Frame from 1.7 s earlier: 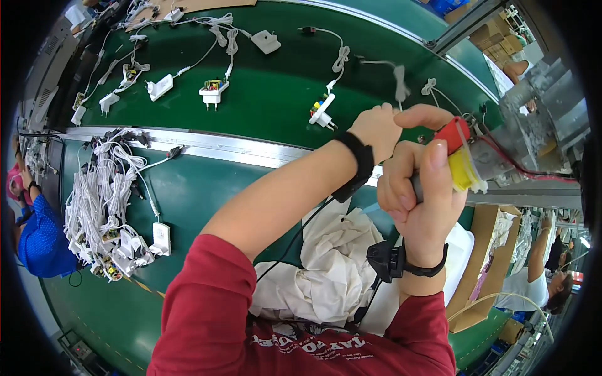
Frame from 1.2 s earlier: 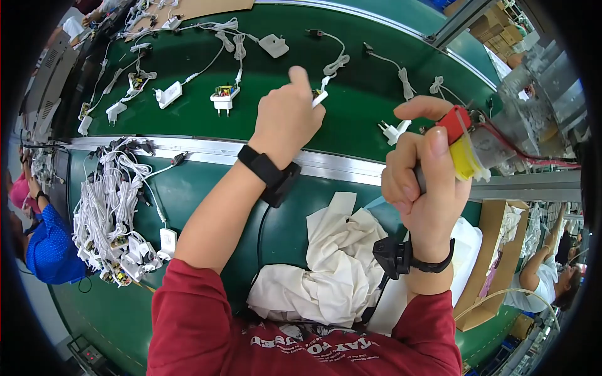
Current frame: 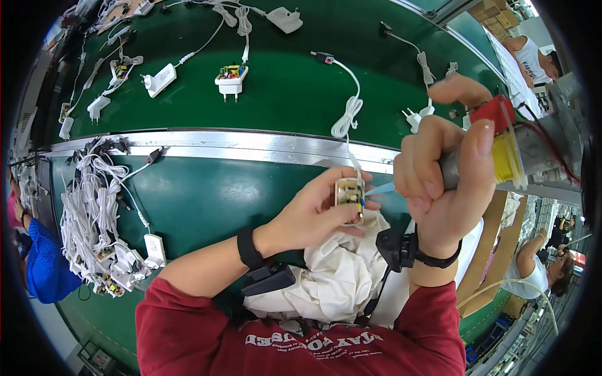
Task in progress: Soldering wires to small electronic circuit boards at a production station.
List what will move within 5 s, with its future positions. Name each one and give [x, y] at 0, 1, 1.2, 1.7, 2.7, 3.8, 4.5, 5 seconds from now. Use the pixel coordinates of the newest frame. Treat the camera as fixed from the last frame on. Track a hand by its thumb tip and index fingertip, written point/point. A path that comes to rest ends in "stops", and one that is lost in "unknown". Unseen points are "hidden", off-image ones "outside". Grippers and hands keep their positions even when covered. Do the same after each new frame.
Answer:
motorized glue dispenser with red switch and blue nozzle: [513, 155] [500, 177] [498, 173] [518, 158] hidden [543, 145] [546, 152] [533, 156]
white power adapter with cord: [349, 200] [348, 187] [346, 187] [399, 93] [412, 105] stops
white power adapter with cord: [284, 19] [284, 19] [284, 19] [284, 19] outside [371, 186] [356, 167] hidden
left hand: [354, 208]/[368, 176] [342, 179]/[366, 159] [340, 175]/[365, 158] [417, 121]/[421, 88] [408, 16]/outside [376, 209]/[394, 174] [364, 174]/[381, 148] unknown
right hand: [492, 111]/[440, 107] [459, 135]/[420, 131] [463, 130]/[417, 118] [506, 125]/[439, 100] unknown

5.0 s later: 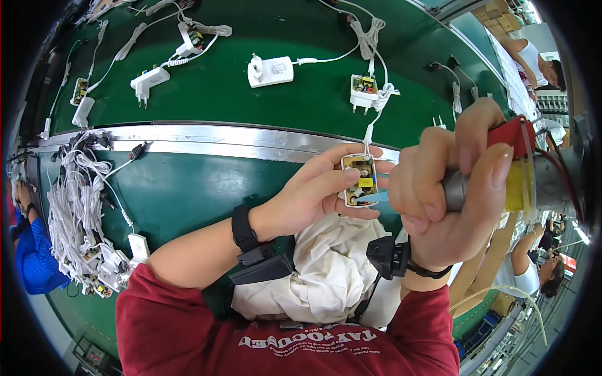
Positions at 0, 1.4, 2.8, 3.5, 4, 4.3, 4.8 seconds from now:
white power adapter with cord: [364, 91] hidden [364, 249] [343, 232] [344, 246] [421, 189] [545, 140]

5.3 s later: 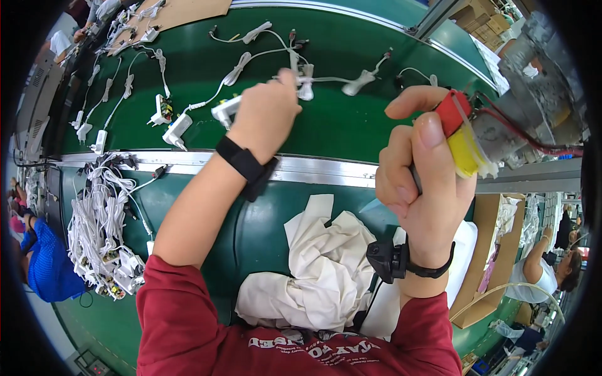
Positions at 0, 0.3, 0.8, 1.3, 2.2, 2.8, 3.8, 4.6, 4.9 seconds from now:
motorized glue dispenser with red switch and blue nozzle: [475, 148] [488, 148] [482, 150] [490, 159] [479, 165] [511, 178] [500, 151] [472, 151] [479, 152]
white power adapter with cord: [338, 162] [338, 181] [342, 212] [326, 193] [333, 196] [420, 95] hidden hidden hidden
white power adapter with cord: [226, 111] [226, 111] [226, 111] [226, 111] [226, 111] [226, 111] [342, 179] [330, 211] [332, 209]
left hand: [294, 108]/[290, 95] [341, 170]/[348, 160] [355, 222]/[369, 192] [341, 196]/[355, 174] [340, 184]/[366, 171] [440, 125]/[446, 91] [360, 170]/[354, 158] [349, 221]/[360, 192] [347, 215]/[358, 189]
right hand: [428, 108]/[395, 107] [445, 106]/[412, 103] [447, 104]/[416, 117] [466, 110]/[415, 116] [449, 123]/[397, 121] [493, 135]/[423, 102] [472, 107]/[418, 98] [445, 101]/[409, 115] [450, 100]/[407, 116]

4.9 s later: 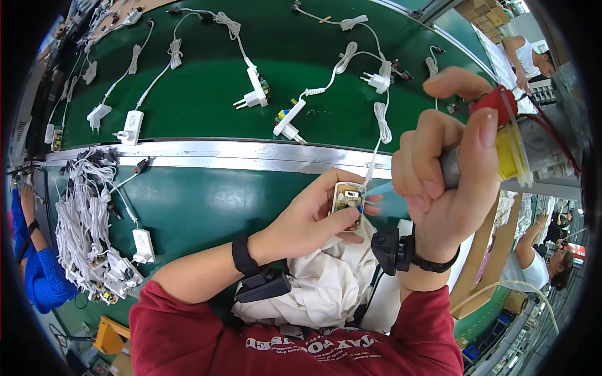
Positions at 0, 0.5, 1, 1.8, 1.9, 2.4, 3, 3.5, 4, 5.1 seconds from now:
motorized glue dispenser with red switch and blue nozzle: [515, 150] [506, 157] [498, 160] [502, 165] [479, 161] [458, 145] [459, 145] [456, 126] [451, 124] hidden
white power adapter with cord: [348, 204] [337, 187] [355, 189] hidden hidden hidden hidden hidden hidden hidden
white power adapter with loose circuit board: [256, 88] [256, 88] [256, 88] [256, 88] [256, 88] [256, 88] [256, 88] [256, 88] [256, 88] [204, 112]
white power adapter with cord: [132, 127] [132, 127] [132, 127] [132, 127] [132, 127] [132, 127] [132, 127] [132, 127] [132, 127] [178, 131]
left hand: [355, 209]/[365, 181] [342, 182]/[355, 162] [345, 176]/[368, 162] [476, 69]/[473, 64] [478, 81]/[472, 73] [432, 125]/[427, 107] [328, 100]/[332, 70] [265, 61]/[264, 58] [322, 63]/[325, 52] [317, 73]/[292, 55]
right hand: [493, 98]/[442, 108] [487, 108]/[435, 121] [469, 121]/[419, 114] [471, 138]/[439, 123] [456, 142]/[432, 128] [440, 138]/[422, 122] [413, 118]/[388, 104] [405, 92]/[376, 93] [398, 90]/[369, 94] unknown

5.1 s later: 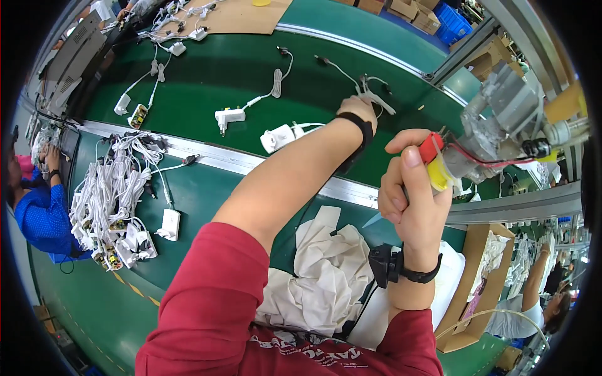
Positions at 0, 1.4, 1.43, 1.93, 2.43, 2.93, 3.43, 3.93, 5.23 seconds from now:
motorized glue dispenser with red switch and blue nozzle: hidden [419, 165] [421, 165] [423, 151] [415, 142] [391, 141] [364, 143] [338, 133] [343, 132]
white power adapter with cord: [360, 176] [360, 176] [360, 176] [342, 198] [328, 214] [312, 208] [296, 191] [292, 186] [320, 135]
white power adapter with cord: [229, 118] [229, 118] [229, 118] [229, 118] [229, 118] [229, 118] [229, 118] [229, 118] [280, 131]
left hand: [372, 122]/[354, 102] [157, 177]/[145, 152] [189, 181]/[180, 153] [379, 163]/[375, 150] [336, 229]/[349, 208] [322, 227]/[337, 202] [306, 201]/[319, 183] [294, 186]/[313, 176] [280, 132]/[278, 122]

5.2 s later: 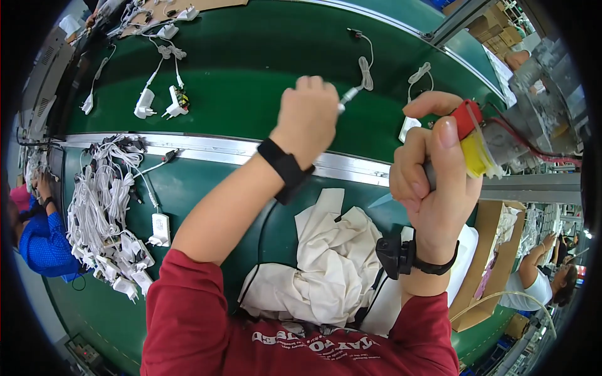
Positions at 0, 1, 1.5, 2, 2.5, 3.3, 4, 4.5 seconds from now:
motorized glue dispenser with red switch and blue nozzle: [483, 150] [459, 144] [453, 150] [450, 145] [439, 155] [461, 140] [462, 146] [479, 143]
white power adapter with cord: [337, 109] [345, 204] [334, 186] [337, 184] [341, 186] [344, 93] stops
white power adapter with cord: [177, 102] [177, 102] [177, 102] [177, 102] [177, 102] [177, 102] outside [351, 206]
left hand: [330, 107]/[329, 92] [350, 218]/[365, 188] [338, 188]/[349, 166] [337, 181]/[351, 164] [335, 176]/[357, 165] [333, 91]/[323, 61] [176, 1]/outside [355, 206]/[362, 182]
right hand: [449, 113]/[411, 109] [435, 108]/[411, 123] [433, 117]/[403, 128] [428, 114]/[401, 130] [421, 128]/[388, 128] [428, 113]/[399, 108] [426, 117]/[398, 114] [447, 112]/[419, 110]

